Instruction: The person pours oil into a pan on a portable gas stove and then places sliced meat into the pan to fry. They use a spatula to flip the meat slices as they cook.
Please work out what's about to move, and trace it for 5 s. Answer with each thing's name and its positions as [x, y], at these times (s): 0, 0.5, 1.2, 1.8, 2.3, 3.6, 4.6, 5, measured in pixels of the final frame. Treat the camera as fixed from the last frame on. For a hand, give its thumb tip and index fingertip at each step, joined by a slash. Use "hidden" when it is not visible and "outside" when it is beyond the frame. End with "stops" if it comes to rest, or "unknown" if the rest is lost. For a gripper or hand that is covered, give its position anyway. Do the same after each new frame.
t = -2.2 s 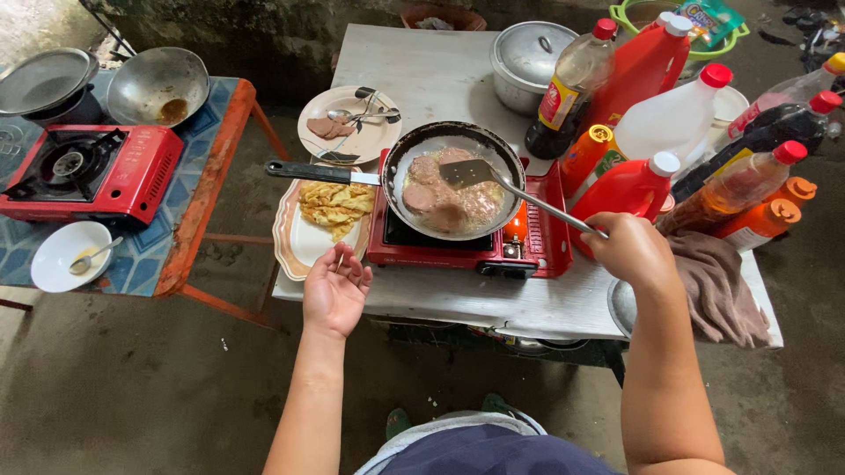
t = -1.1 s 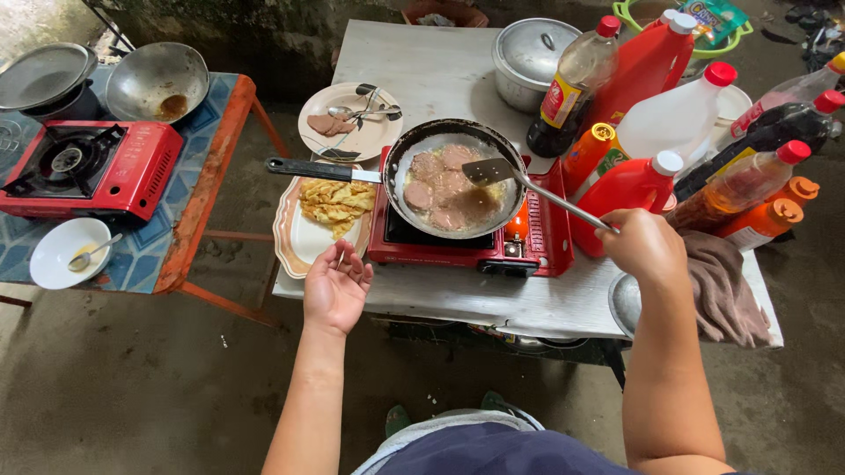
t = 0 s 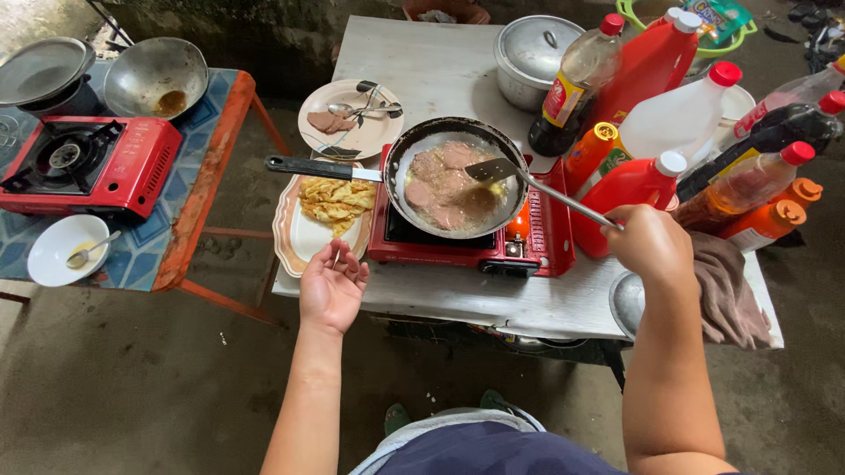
metal slotted spatula: [541, 187] [524, 189] [538, 184] [538, 164] [523, 165] [481, 174] [506, 152] [498, 162]
right hand: [606, 233]/[608, 221] [581, 231]/[584, 218] [589, 222]/[590, 212] [586, 209]/[583, 198] [565, 190]/[560, 190] [555, 203]/[527, 186] [551, 186]/[538, 175] [551, 199]/[534, 184]

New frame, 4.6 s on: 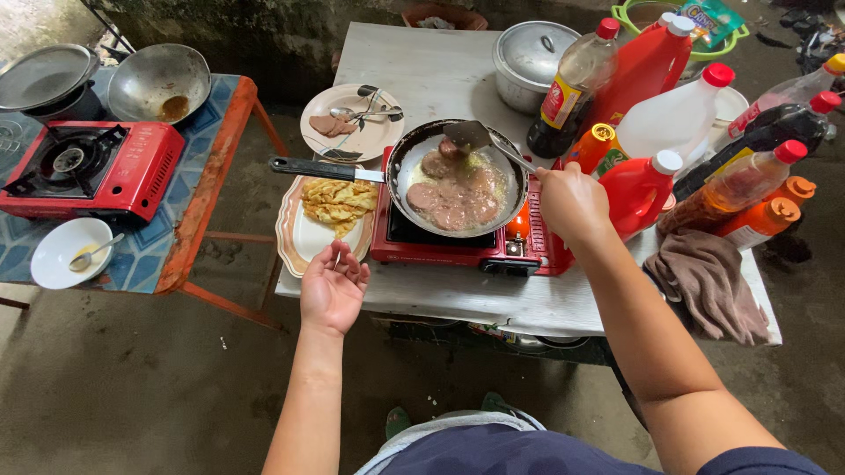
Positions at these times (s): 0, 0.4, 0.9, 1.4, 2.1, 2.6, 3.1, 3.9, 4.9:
metal slotted spatula: [506, 152] [498, 162] [500, 168] [483, 156] [482, 149] [493, 151] [484, 151] [483, 167] [508, 185]
round pink meat slice: [436, 165] [436, 165] [436, 165] [419, 177] [425, 176] [425, 176] [425, 176] [417, 192] [424, 173]
right hand: [551, 185]/[538, 174] [551, 197]/[534, 182] [547, 198]/[532, 190] [544, 176]/[520, 167] [546, 176]/[528, 163] [548, 176]/[536, 173] [540, 175]/[533, 173] [568, 187]/[534, 177] [582, 210]/[562, 202]

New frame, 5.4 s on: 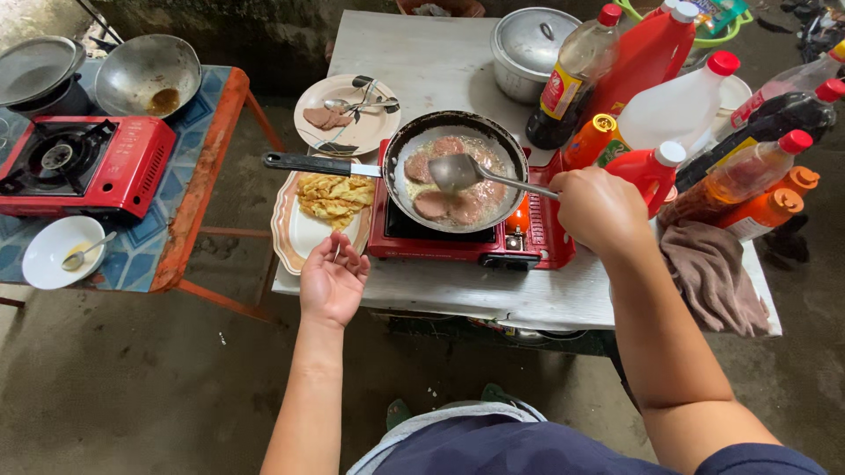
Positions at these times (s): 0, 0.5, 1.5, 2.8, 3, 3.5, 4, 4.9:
metal slotted spatula: [503, 181] [506, 190] [499, 199] [488, 220] [487, 220] [487, 224] [486, 223] [486, 177]
round pink meat slice: [432, 205] [435, 217] [434, 221] [431, 221] [430, 220] [426, 217] [437, 203] [438, 182]
left hand: [328, 240]/[334, 237] [328, 240]/[334, 237] [331, 239]/[337, 236] [355, 235]/[360, 232] [364, 237]/[369, 234] [397, 233]/[402, 230] [413, 187]/[423, 179] [381, 223]/[391, 220]
right hand: [575, 204]/[555, 194] [577, 190]/[561, 188] [571, 211]/[552, 206] [549, 242]/[531, 236] [547, 245]/[530, 239] [550, 250]/[528, 241] [557, 238]/[531, 231] [548, 205]/[530, 194]

